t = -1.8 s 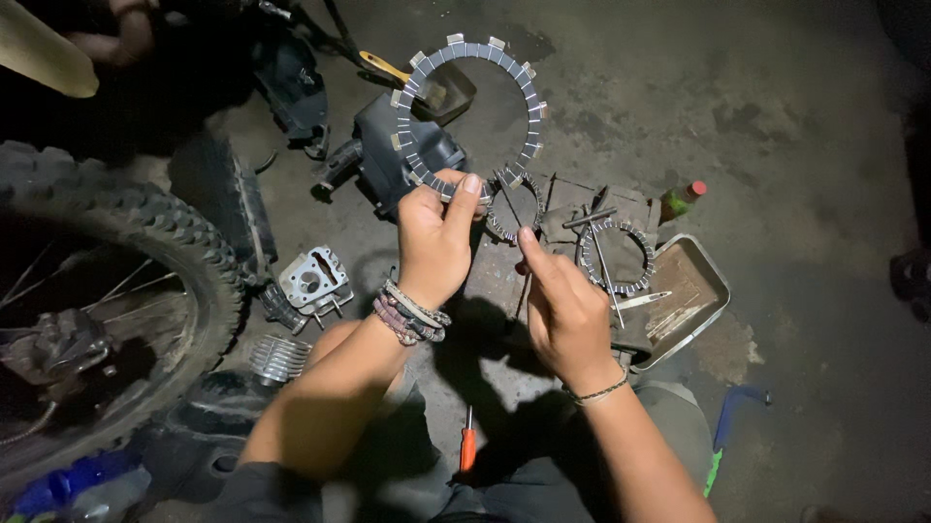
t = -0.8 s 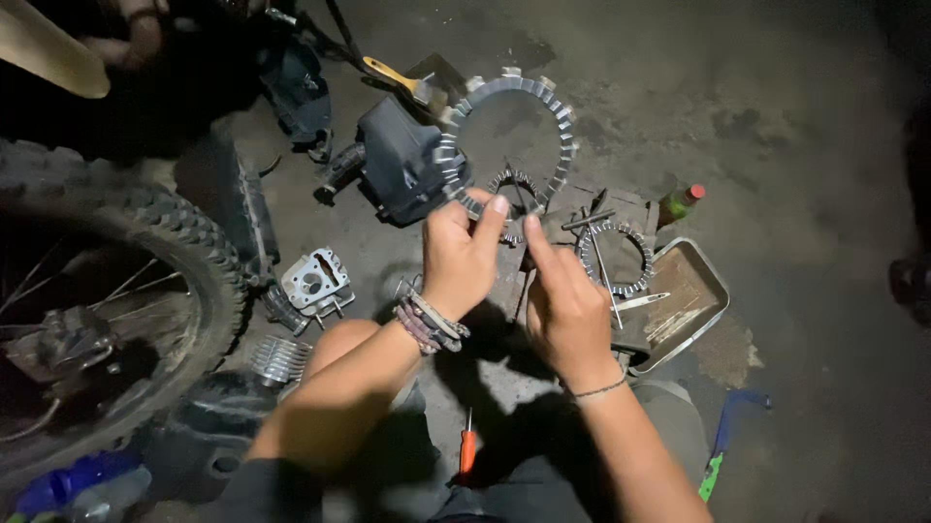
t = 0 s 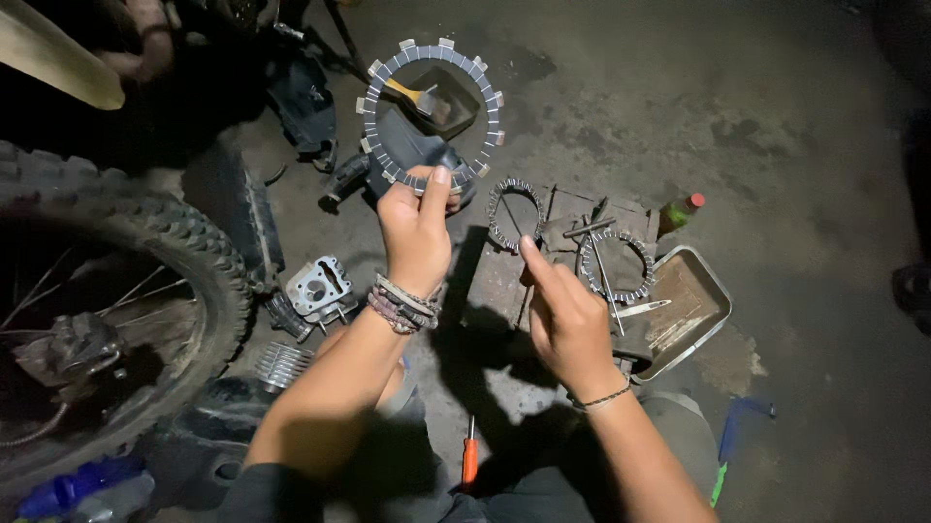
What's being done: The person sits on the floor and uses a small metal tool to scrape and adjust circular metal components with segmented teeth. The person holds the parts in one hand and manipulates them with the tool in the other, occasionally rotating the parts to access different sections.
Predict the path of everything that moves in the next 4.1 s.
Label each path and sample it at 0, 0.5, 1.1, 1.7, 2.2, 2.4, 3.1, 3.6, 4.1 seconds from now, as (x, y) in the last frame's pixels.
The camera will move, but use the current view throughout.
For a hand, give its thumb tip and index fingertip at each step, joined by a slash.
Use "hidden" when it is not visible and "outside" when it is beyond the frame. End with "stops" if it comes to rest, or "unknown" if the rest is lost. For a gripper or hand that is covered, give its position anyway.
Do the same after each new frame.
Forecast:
toothed clutch friction plate: (431, 121) (459, 130) (482, 146) (471, 142) (443, 115) (445, 115) (456, 120) (498, 149) (485, 144)
left hand: (437, 170)/(453, 189) (464, 180)/(478, 197) (485, 199)/(496, 221) (482, 195)/(493, 211) (446, 170)/(459, 189) (451, 171)/(463, 192) (457, 176)/(470, 197) (493, 203)/(502, 221) (487, 197)/(497, 215)
right hand: (546, 292)/(523, 246) (540, 289)/(520, 242) (547, 283)/(525, 234) (544, 283)/(526, 234) (551, 285)/(526, 241) (542, 287)/(520, 243) (539, 289)/(518, 245) (546, 280)/(531, 228) (541, 290)/(527, 231)

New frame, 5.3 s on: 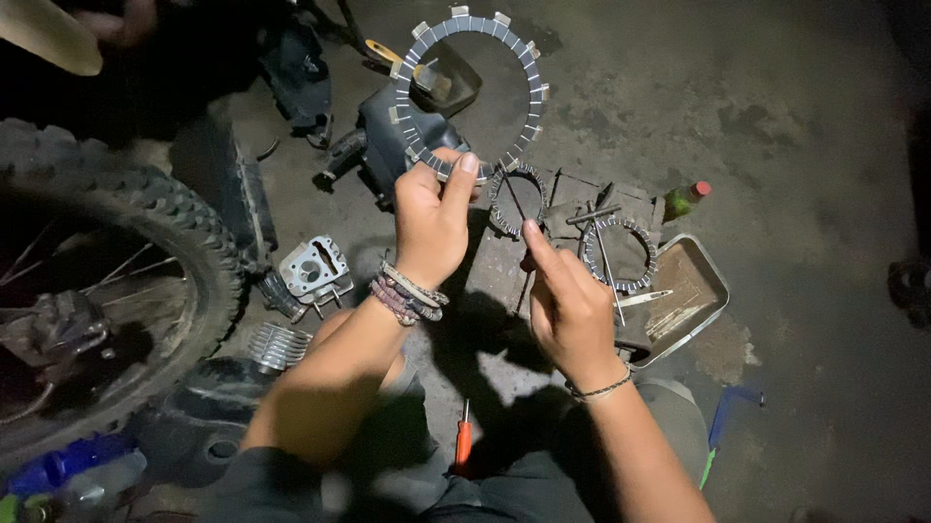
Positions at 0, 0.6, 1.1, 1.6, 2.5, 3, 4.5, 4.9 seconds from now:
toothed clutch friction plate: (468, 99) (532, 144) (436, 79) (465, 94) (443, 85) (469, 90) (507, 115) (498, 112)
thin rusty hacksaw blade: (525, 221) (548, 199) (516, 230) (526, 221) (511, 232) (541, 219) (559, 219) (558, 213)
left hand: (467, 156)/(480, 179) (522, 197)/(526, 212) (448, 142)/(463, 163) (462, 154)/(475, 177) (456, 147)/(470, 164) (471, 153)/(483, 168) (503, 175)/(514, 181) (494, 170)/(508, 176)
right hand: (545, 277)/(527, 228) (561, 257)/(547, 201) (543, 290)/(520, 235) (543, 278)/(526, 229) (542, 285)/(516, 233) (555, 274)/(540, 223) (576, 265)/(564, 212) (574, 267)/(560, 210)

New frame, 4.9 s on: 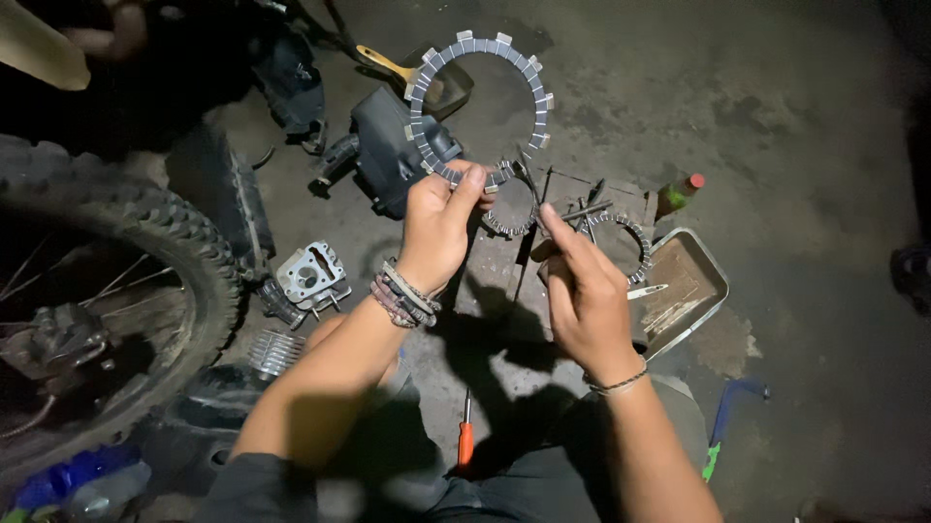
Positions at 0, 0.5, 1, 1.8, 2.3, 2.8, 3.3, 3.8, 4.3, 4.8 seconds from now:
toothed clutch friction plate: (479, 112) (481, 115) (474, 114) (492, 125) (487, 152) (468, 194) (496, 234) (529, 245) (525, 253) (563, 276)
thin rusty hacksaw blade: (541, 211) (519, 215) (517, 215) (529, 218) (524, 241) (533, 275) (556, 291) (603, 337) (619, 348) (602, 376)
left hand: (477, 170)/(492, 176) (475, 169)/(489, 177) (476, 171)/(490, 183) (486, 183)/(496, 194) (482, 199)/(492, 214) (466, 236)/(470, 244) (486, 274)/(493, 278) (518, 286)/(521, 292) (513, 289)/(518, 294) (550, 315)/(553, 323)
right hand: (560, 263)/(542, 207) (544, 277)/(519, 225) (541, 276)/(517, 226) (547, 271)/(528, 221) (553, 296)/(525, 247) (552, 325)/(531, 279) (555, 324)/(553, 282) (596, 336)/(609, 295) (607, 364)/(625, 321) (598, 398)/(614, 357)

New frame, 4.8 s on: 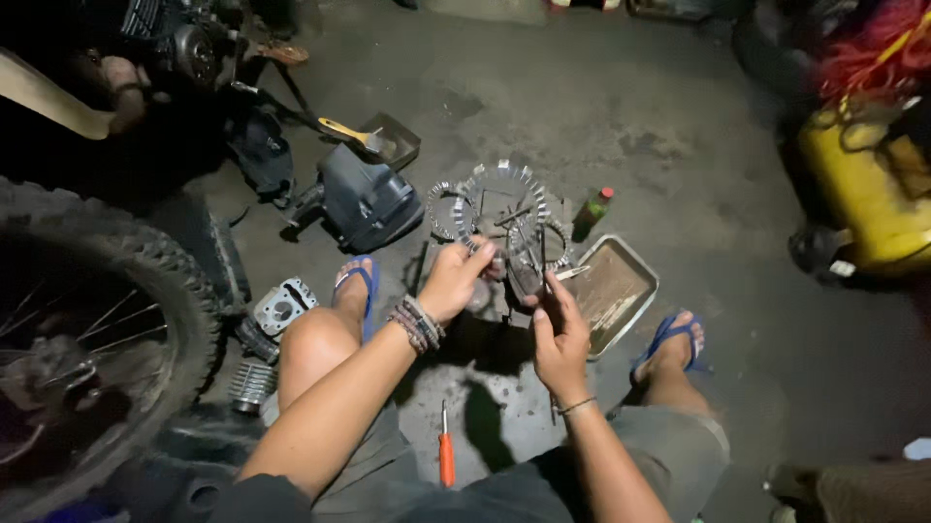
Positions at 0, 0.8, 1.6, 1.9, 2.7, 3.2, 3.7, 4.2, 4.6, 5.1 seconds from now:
toothed clutch friction plate: (502, 212) (500, 172) (501, 176) (497, 175) (497, 173) (489, 174) (495, 174) stops
thin rusty hacksaw blade: (545, 291) (547, 253) (523, 255) (535, 256) (525, 255) (523, 254) (516, 251) (528, 253) (538, 275) (557, 280)
left hand: (496, 247)/(501, 256) (490, 214)/(504, 218) (486, 221)/(498, 225) (488, 215)/(503, 221) (486, 214)/(499, 219) (485, 213)/(498, 218) (490, 217)/(501, 225) (487, 215)/(501, 222) stops
right hand: (545, 311)/(553, 272) (547, 278)/(551, 238) (529, 288)/(523, 252) (538, 280)/(534, 242) (533, 289)/(526, 252) (527, 290)/(522, 248) (523, 290)/(515, 247) (525, 286)/(527, 246) (535, 285)/(539, 241) (555, 270)/(569, 228)

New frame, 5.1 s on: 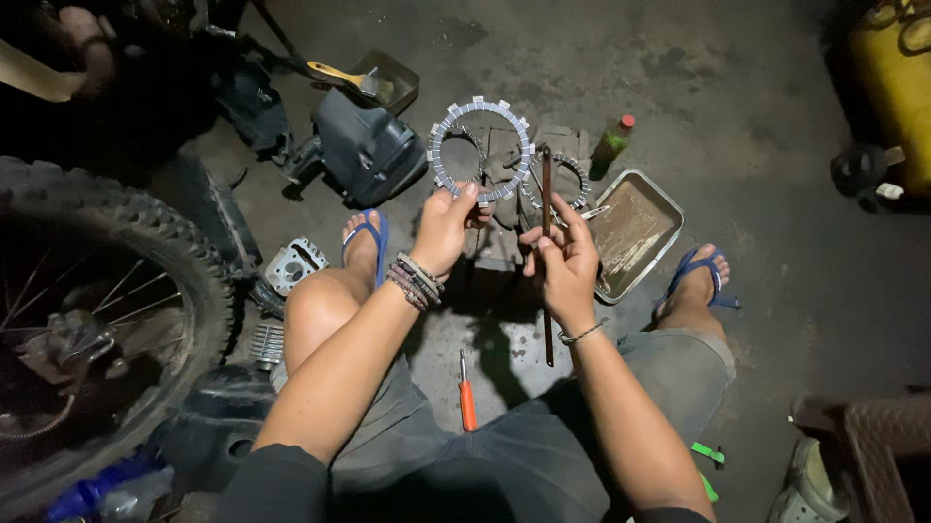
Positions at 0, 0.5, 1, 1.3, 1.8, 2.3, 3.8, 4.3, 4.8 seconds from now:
toothed clutch friction plate: (482, 151) (487, 159) (516, 186) (521, 185) (539, 174) (532, 174) (522, 173) (517, 167) (487, 169)
left hand: (473, 186)/(486, 191) (474, 190)/(487, 199) (498, 211)/(500, 224) (485, 190)/(496, 215) (508, 218)/(505, 221) (514, 225)/(510, 230) (506, 213)/(517, 213) (512, 217)/(517, 213) (491, 221)/(491, 220)
right hand: (544, 240)/(556, 196) (539, 238)/(541, 208) (541, 227)/(535, 226) (542, 227)/(541, 236) (547, 226)/(547, 233) (544, 223)/(542, 232) (543, 226)/(539, 229) (542, 222)/(539, 226) (517, 225)/(511, 224)

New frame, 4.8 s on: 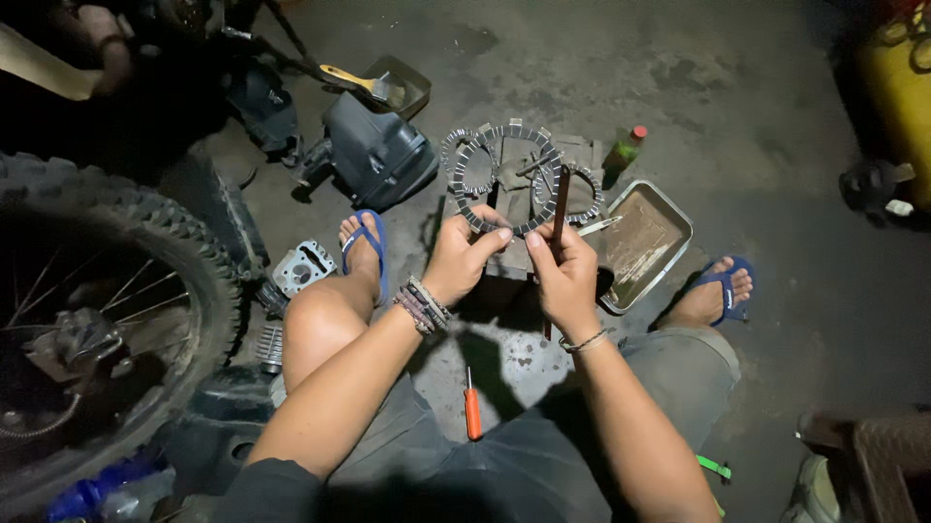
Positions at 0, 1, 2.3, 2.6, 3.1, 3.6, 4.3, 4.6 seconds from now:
toothed clutch friction plate: (506, 179) (486, 159) (485, 155) (466, 145) (459, 139) (465, 143) (515, 176) (503, 171)
thin rusty hacksaw blade: (557, 247) (532, 237) (521, 242) (516, 241) (515, 242) (521, 242) (531, 236) (522, 240)
left hand: (509, 230)/(509, 229) (497, 216)/(495, 211) (500, 216)/(497, 215) (485, 204)/(483, 202) (479, 199)/(477, 194) (481, 196)/(478, 195) (523, 229)/(519, 231) (509, 225)/(505, 230)
right hand: (535, 236)/(529, 234) (536, 232)/(503, 234) (524, 247)/(511, 262) (516, 248)/(511, 268) (516, 248)/(516, 274) (521, 248)/(522, 278) (537, 242)/(525, 266) (524, 242)/(518, 267)

